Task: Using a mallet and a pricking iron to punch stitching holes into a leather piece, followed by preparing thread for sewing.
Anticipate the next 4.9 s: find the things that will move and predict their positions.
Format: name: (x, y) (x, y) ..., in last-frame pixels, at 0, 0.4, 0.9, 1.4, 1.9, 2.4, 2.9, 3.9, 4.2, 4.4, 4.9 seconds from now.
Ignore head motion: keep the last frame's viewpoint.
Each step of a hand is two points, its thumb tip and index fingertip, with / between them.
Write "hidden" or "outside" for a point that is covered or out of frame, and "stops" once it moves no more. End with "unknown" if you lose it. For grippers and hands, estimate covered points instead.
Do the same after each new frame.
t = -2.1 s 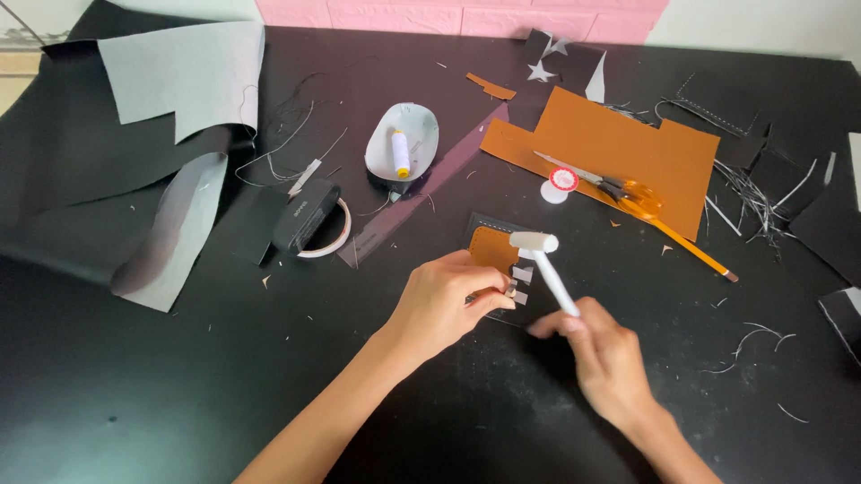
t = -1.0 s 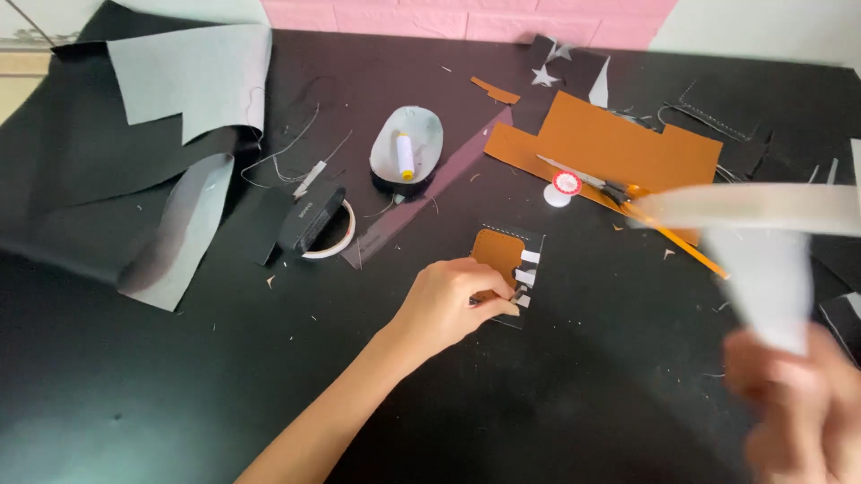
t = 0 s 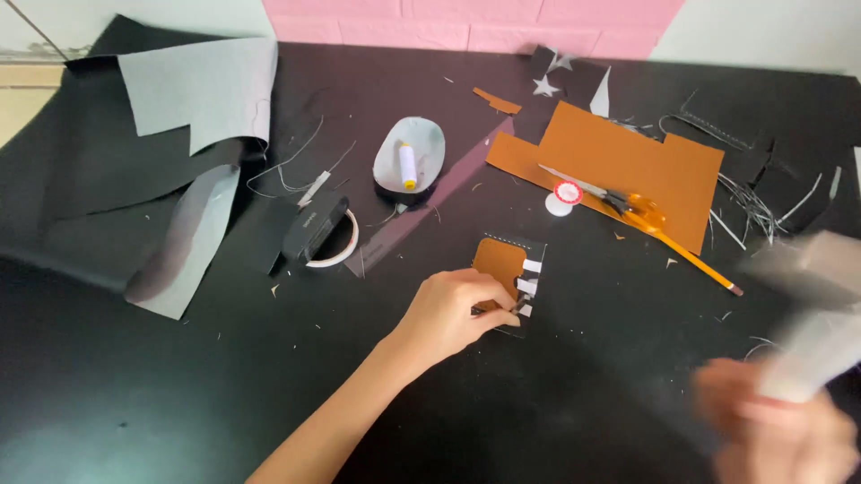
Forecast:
white mallet: (821, 323) (562, 263) (532, 213) stops
metal pricking iron: (519, 305) (516, 312) (536, 313) (577, 284) (546, 221) (603, 266) (591, 263) (608, 270) (612, 258) (619, 268) (577, 280)
left hand: (519, 326)/(510, 320) (515, 319)/(510, 315) (483, 342)/(486, 326) (467, 337)/(473, 324) (496, 333)/(502, 318) (431, 285)/(435, 282) (438, 302)/(443, 296) (435, 312)/(446, 307) (459, 351)/(470, 351) (451, 343)/(458, 341) (473, 369)/(484, 342)
right hand: (718, 394)/(695, 423) (584, 295)/(607, 301) (511, 324)/(515, 323) (543, 285)/(547, 283) (521, 229)/(527, 225) (574, 268)/(579, 266) (559, 267)/(566, 264) (577, 273)/(582, 271) (578, 262)/(581, 259) (595, 271)/(597, 272) (555, 289)/(559, 289)

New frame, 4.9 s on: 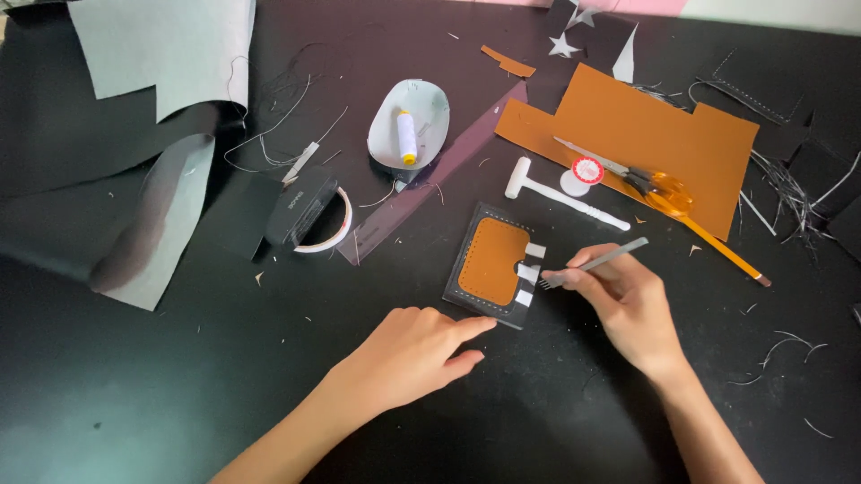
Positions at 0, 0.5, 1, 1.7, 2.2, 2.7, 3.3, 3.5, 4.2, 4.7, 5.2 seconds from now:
metal pricking iron: (593, 263) (570, 274) (532, 268) (527, 281) (525, 281) (524, 280) (521, 284) (523, 283) (522, 285) (529, 289) (527, 271)
left hand: (476, 358)/(488, 328) (480, 349)/(479, 323) (472, 347)/(471, 328) (475, 348)/(477, 325) (475, 346)/(475, 325) (475, 344)/(474, 325) (471, 341)/(478, 321) (471, 341)/(475, 324) (471, 340)/(476, 322) (470, 338)/(476, 320) (525, 288)/(525, 268)
right hand: (568, 273)/(572, 272) (551, 289)/(538, 296) (521, 299)/(518, 293) (515, 300)/(522, 314) (514, 301)/(520, 314) (515, 300)/(519, 312) (514, 306)/(514, 311) (514, 306)/(518, 312) (514, 305)/(512, 312) (517, 306)/(516, 316) (512, 301)/(515, 307)

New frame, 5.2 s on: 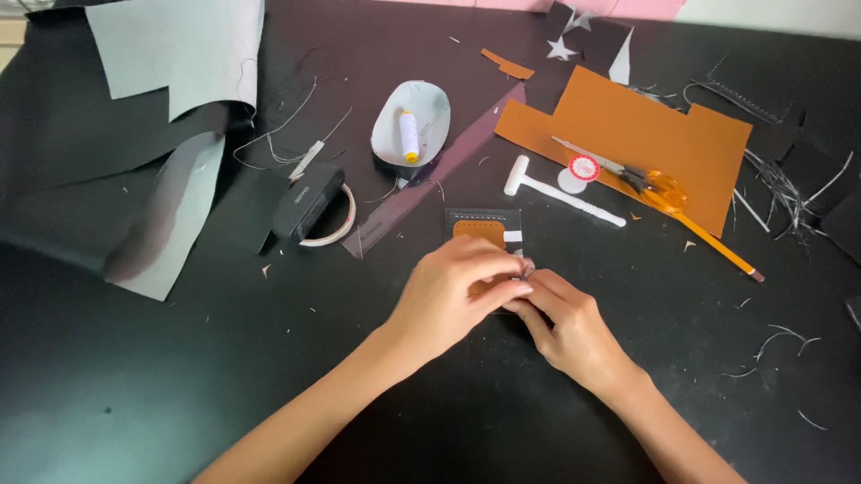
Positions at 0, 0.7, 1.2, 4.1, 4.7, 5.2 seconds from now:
white mallet: (557, 195) (556, 194) (614, 239) (599, 308) (734, 261) (508, 266)
metal pricking iron: (525, 270) (528, 279) (526, 277) (526, 292) (531, 295) (525, 290)
left hand: (523, 287)/(522, 267) (525, 289)/(528, 283) (525, 290)/(518, 283) (528, 300)/(524, 296) (529, 303)/(525, 296) (490, 309)/(486, 320)
right hand: (511, 301)/(514, 307) (603, 212)/(605, 209) (674, 297)/(643, 307) (664, 373)/(645, 346) (627, 312)/(616, 307) (508, 300)/(513, 295)

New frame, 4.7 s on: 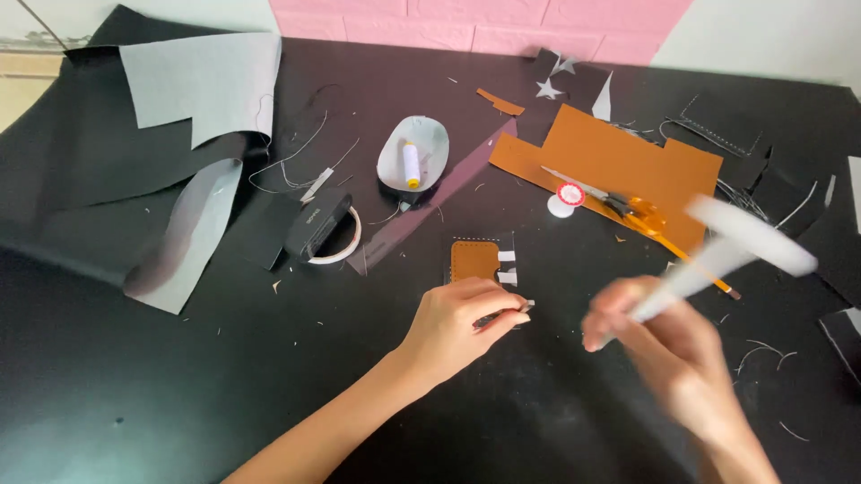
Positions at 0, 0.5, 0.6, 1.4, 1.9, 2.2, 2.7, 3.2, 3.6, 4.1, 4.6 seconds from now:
white mallet: (700, 269) (504, 279) (505, 282) (515, 276) (513, 280) (513, 278) (514, 278) (512, 278) (507, 280) (524, 274) (514, 277)
left hand: (524, 313)/(521, 307) (488, 321)/(485, 331) (484, 327)/(479, 342) (478, 335)/(468, 351) (481, 337)/(471, 348) (481, 338)/(471, 348) (483, 340)/(472, 348) (478, 337)/(468, 350) (483, 341)/(481, 346) (484, 339)/(484, 344) (489, 333)/(490, 335)
right hand: (612, 319)/(602, 315) (505, 312)/(509, 307) (507, 317)/(511, 313) (518, 313)/(518, 311) (514, 314)/(516, 314) stops

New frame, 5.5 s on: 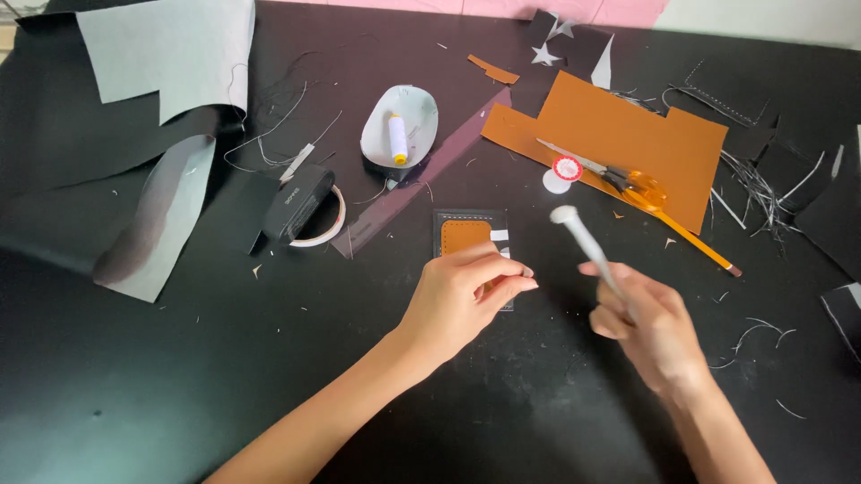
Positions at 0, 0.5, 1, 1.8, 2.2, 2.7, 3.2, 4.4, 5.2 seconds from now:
white mallet: (589, 247) (638, 242) (574, 281) (819, 299) (724, 261) (768, 262) (841, 214) (517, 261) (525, 254)
left hand: (529, 283)/(528, 279) (529, 277)/(522, 277) (530, 284)/(520, 280) (528, 284)/(518, 285) (534, 293)/(524, 291) (534, 294)/(523, 290) (539, 299)/(529, 294) (482, 321)/(484, 322) (471, 327)/(488, 311)
right hand: (610, 275)/(580, 270) (665, 288)/(625, 294) (629, 333)/(627, 341) (754, 375)/(739, 379) (730, 389)/(711, 366) (722, 393)/(715, 368) (747, 383)/(734, 359) (508, 303)/(510, 297) (513, 298)/(523, 310)

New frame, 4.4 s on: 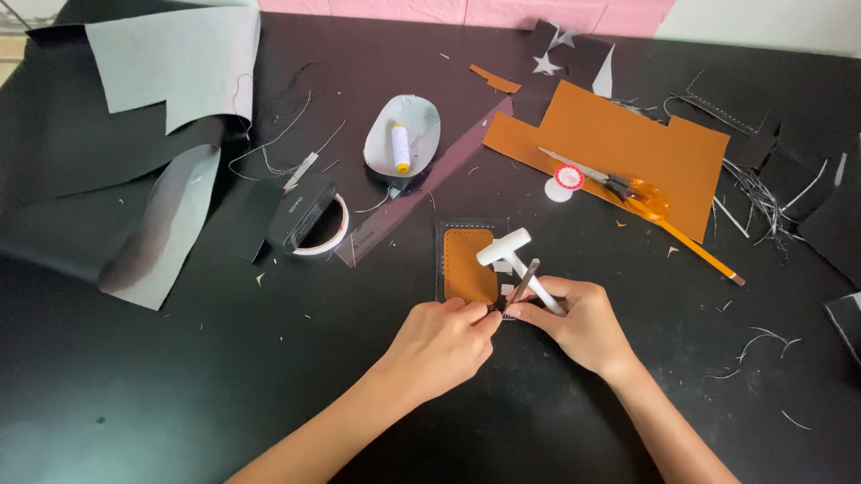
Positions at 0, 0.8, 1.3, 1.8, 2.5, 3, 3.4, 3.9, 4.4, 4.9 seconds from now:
left hand: (484, 328)/(486, 329) (474, 333)/(490, 317) stops
right hand: (510, 310)/(512, 304) (515, 305)/(525, 316) (513, 305)/(527, 317) (511, 306)/(524, 315) (512, 305)/(523, 314) (513, 304)/(523, 313) (511, 305)/(523, 316) (512, 305)/(525, 316) (510, 308)/(516, 312) (510, 309)/(516, 313)

